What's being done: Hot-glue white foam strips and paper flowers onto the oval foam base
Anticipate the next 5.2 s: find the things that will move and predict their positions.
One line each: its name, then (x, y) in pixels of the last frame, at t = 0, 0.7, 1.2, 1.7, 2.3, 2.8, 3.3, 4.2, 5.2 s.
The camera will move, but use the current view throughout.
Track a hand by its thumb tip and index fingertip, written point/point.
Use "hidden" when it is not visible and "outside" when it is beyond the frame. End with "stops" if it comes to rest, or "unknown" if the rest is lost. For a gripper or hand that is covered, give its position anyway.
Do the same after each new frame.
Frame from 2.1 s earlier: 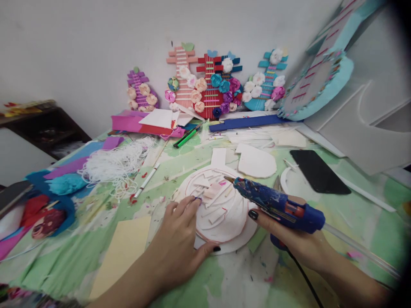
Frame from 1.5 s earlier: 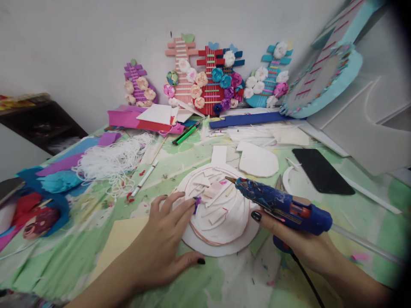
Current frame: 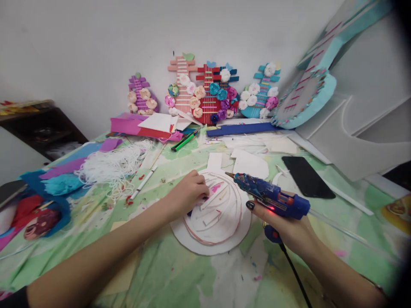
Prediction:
blue hot glue gun: (271, 196) (269, 199) (268, 199) (267, 198) (267, 199) (266, 199) (264, 201) (259, 204) (257, 208)
small pink and white foam piece: (215, 188) (215, 188) (213, 186) (210, 184) (205, 183) (199, 183) (200, 183) (200, 188) (207, 192)
right hand: (250, 204)/(248, 199) (248, 205)/(252, 209) (247, 205)/(248, 205) (247, 205)/(250, 206) (248, 206)/(247, 198) (248, 205)/(248, 200) unknown

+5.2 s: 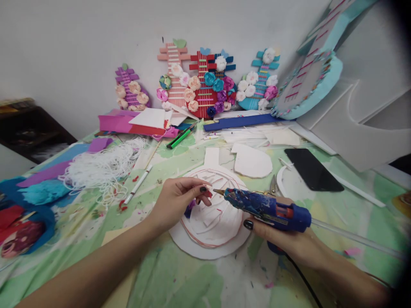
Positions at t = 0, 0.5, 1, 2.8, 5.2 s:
small pink and white foam piece: (209, 192) (215, 195) (215, 193) (190, 194) (189, 193)
left hand: (207, 186)/(211, 189) (212, 190)/(211, 196) (211, 189)/(209, 194) (186, 197)/(186, 200) (188, 195)/(185, 191)

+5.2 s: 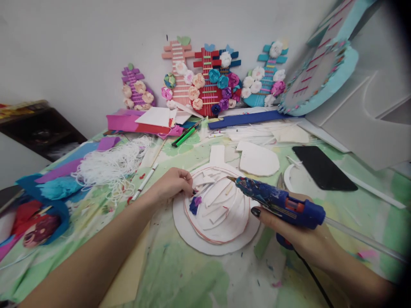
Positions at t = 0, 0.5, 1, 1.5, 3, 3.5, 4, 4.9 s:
blue hot glue gun: hidden hidden (281, 202) (280, 202) (271, 215) (284, 205) (282, 207) (279, 210)
left hand: (193, 193)/(191, 188) (193, 187)/(190, 182) (194, 185)/(198, 188) (195, 184)/(197, 187) (208, 185)/(206, 188) (189, 184)/(192, 187) (193, 183)/(196, 186) (194, 179)/(199, 178)

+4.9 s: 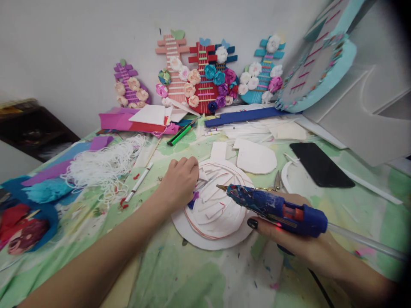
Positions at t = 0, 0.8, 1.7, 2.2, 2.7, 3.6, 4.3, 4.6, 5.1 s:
blue hot glue gun: (276, 210) (276, 209) (288, 198) (289, 197) (287, 197) (285, 198) (282, 198) (279, 200) (278, 201)
left hand: (190, 178)/(195, 178) (194, 179)/(197, 180) (194, 174)/(204, 173) (192, 171)/(197, 166) (186, 174)/(189, 173) (179, 171)/(184, 170) (192, 178)/(189, 177) (191, 179)/(188, 178) (187, 172)/(186, 170)
right hand: (253, 220)/(247, 214) (251, 220)/(245, 211) (259, 206)/(265, 211) (261, 204)/(264, 206) unknown

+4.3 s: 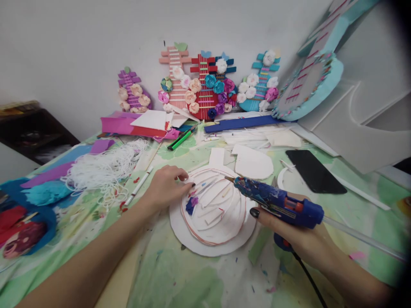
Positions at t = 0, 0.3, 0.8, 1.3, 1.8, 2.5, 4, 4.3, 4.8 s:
blue hot glue gun: (277, 203) (274, 204) (274, 205) (272, 208) (278, 220) (278, 219) (272, 210) stops
small white foam rectangle: (188, 181) (187, 181) (187, 177) (194, 182) (210, 192) (211, 195) (186, 177) hidden hidden
left hand: (192, 183)/(188, 181) (190, 183)/(188, 182) (186, 177)/(186, 175) (197, 176)/(199, 174) (210, 192)/(210, 191) (209, 193)/(214, 192) (196, 175)/(198, 175) (196, 175)/(198, 178) (189, 180)/(198, 184)
right hand: (254, 212)/(262, 216) (252, 212)/(260, 216) (252, 214)/(258, 215) (250, 218)/(258, 223) (253, 228)/(258, 237) (252, 231)/(257, 235) (252, 219)/(265, 227) (252, 219)/(265, 227) (251, 218)/(261, 225)

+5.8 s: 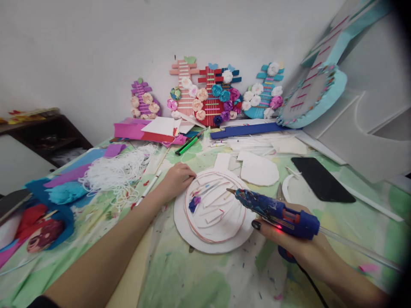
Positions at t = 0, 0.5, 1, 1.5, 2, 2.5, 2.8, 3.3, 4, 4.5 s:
blue hot glue gun: (276, 214) (276, 212) (276, 212) (276, 212) (276, 212) (289, 206) (288, 206) (291, 204) (284, 208) (279, 210)
small white foam triangle: (171, 180) (171, 180) (171, 180) (171, 180) (171, 180) (171, 180) (171, 180) (173, 184) (175, 189) (195, 187)
left hand: (194, 177)/(198, 179) (189, 176)/(192, 176) (192, 187)/(195, 187) (203, 185)/(207, 186) (200, 182)/(206, 181) (228, 197)/(230, 201) (225, 196)/(226, 202) (199, 178)/(204, 177) (175, 190)/(175, 192) (198, 186)/(194, 183)

